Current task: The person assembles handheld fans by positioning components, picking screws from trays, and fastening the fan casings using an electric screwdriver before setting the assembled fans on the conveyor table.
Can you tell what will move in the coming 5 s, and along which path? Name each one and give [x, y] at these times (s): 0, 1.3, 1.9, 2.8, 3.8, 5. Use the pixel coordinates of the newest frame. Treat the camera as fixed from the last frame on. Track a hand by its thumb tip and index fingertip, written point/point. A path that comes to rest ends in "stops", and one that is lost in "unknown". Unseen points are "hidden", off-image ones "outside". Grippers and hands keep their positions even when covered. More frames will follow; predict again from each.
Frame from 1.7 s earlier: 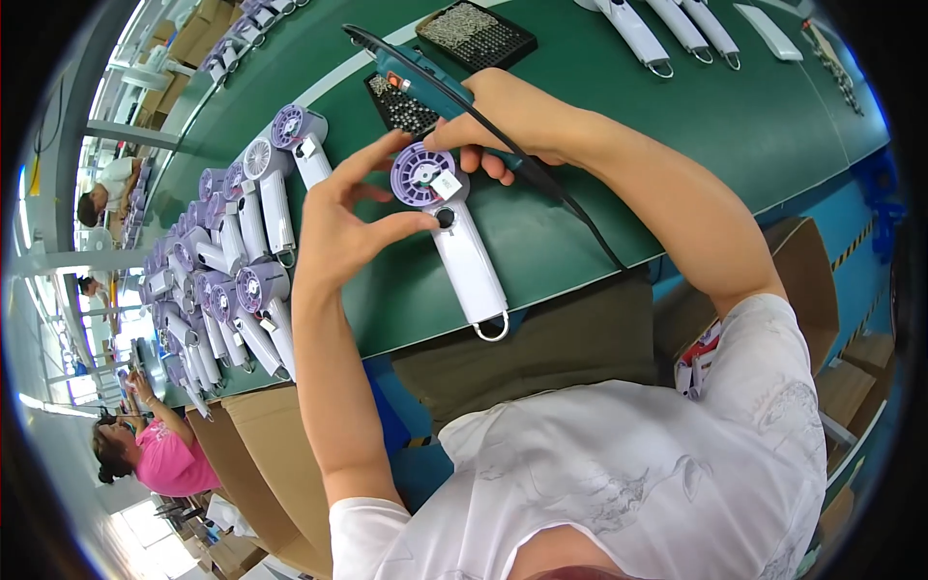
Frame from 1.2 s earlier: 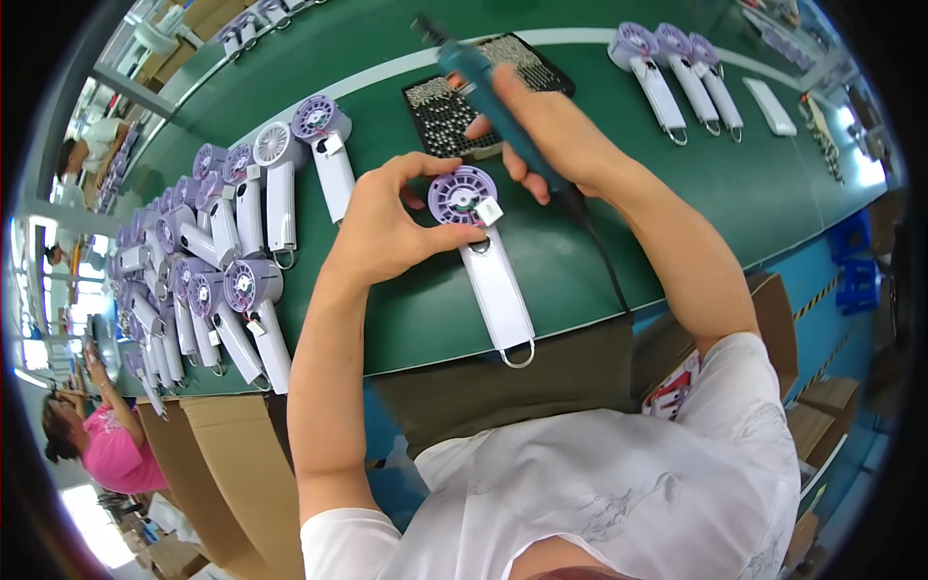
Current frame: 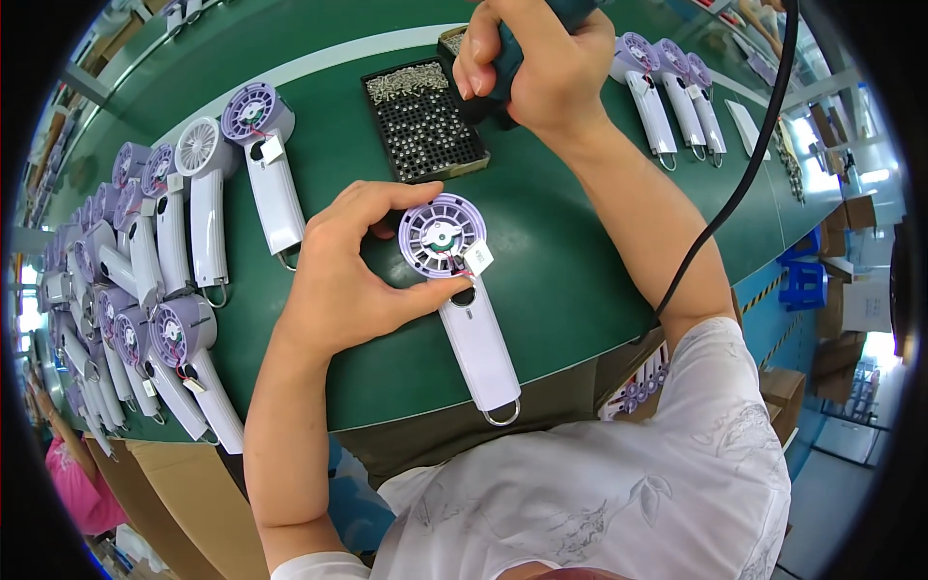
teal electric screwdriver: [534, 36] [551, 12] [595, 77] [442, 107] outside outside
left hand: [451, 277]/[433, 193] [455, 276]/[432, 186] [460, 281]/[430, 200] [454, 278]/[409, 121] [453, 285]/[430, 198] [454, 283]/[429, 201]
right hand: outside outside outside/[408, 32] [305, 257]/[301, 206] outside/[521, 6] outside/[509, 22]

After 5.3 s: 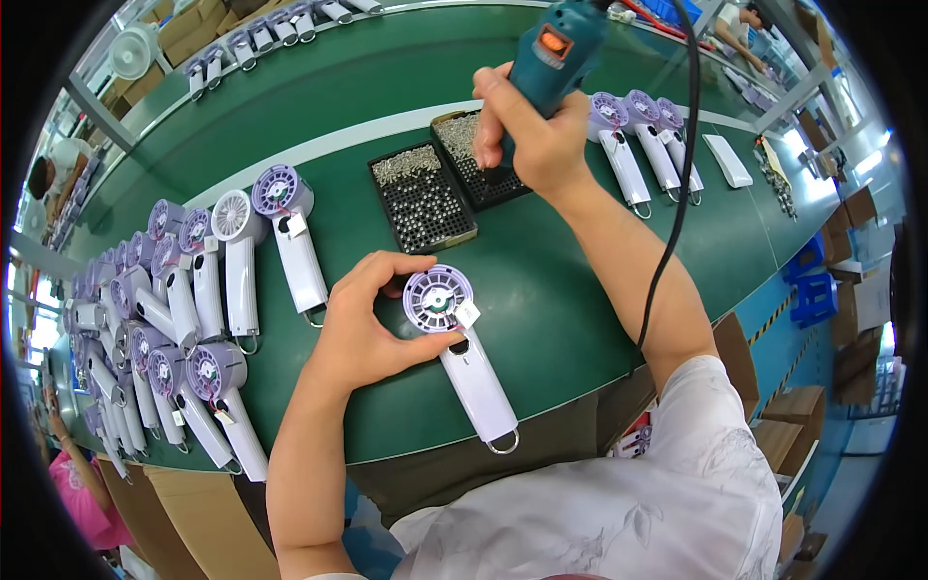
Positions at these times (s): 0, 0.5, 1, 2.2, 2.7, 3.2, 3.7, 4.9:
teal electric screwdriver: [544, 80] [568, 117] [533, 129] [438, 145] [489, 108] [481, 109] [442, 111] [555, 145]
left hand: [454, 334]/[430, 266] [461, 328]/[430, 267] [464, 330]/[431, 266] [465, 332]/[423, 269] [463, 328]/[431, 267] [462, 329]/[432, 267] [462, 328]/[432, 266] [459, 335]/[463, 312]
right hand: [479, 79]/[482, 94] [503, 56]/[469, 86] [451, 99]/[429, 123] [359, 193]/[368, 197] [428, 85]/[426, 103] [417, 98]/[415, 115] [370, 125]/[387, 140] [480, 112]/[459, 146]

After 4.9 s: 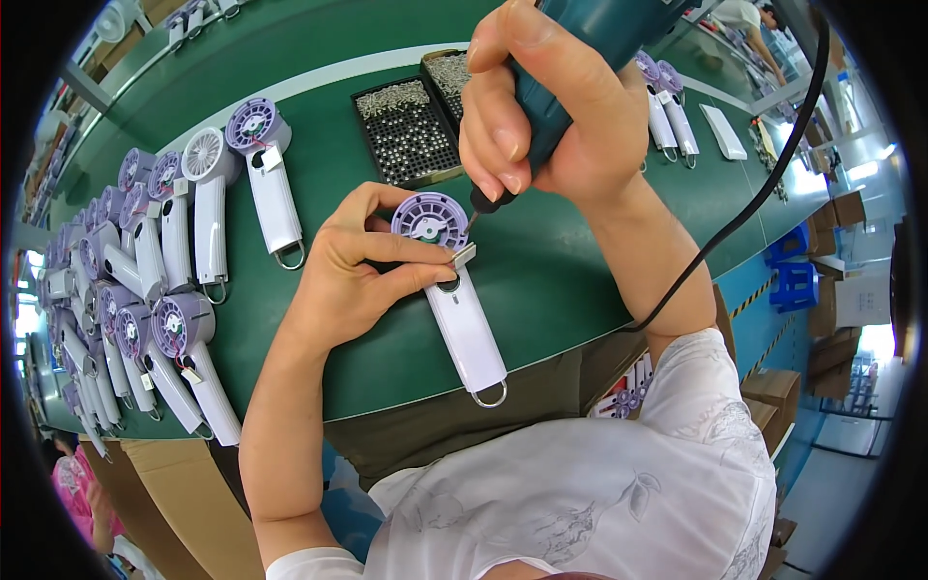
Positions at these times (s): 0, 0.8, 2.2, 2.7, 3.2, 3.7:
teal electric screwdriver: [573, 61] [512, 98] [614, 220] [596, 92] [548, 94] [441, 176]
white and purple handheld fan: [451, 293] [449, 292] [598, 192] [572, 109] [617, 129] [617, 129]
white and purple handheld fan: [268, 177] [268, 177] [268, 177] [270, 160] [284, 168] [293, 171]
left hand: [444, 278]/[451, 252] [441, 271]/[449, 245] [452, 244]/[463, 218] [289, 167]/[264, 173] [298, 172]/[282, 188] [269, 217]/[324, 152]
right hand: [492, 19]/[464, 55] [415, 166]/[433, 160] [604, 247]/[623, 238] [582, 119]/[613, 115] [495, 72]/[454, 97] [391, 258]/[381, 239]

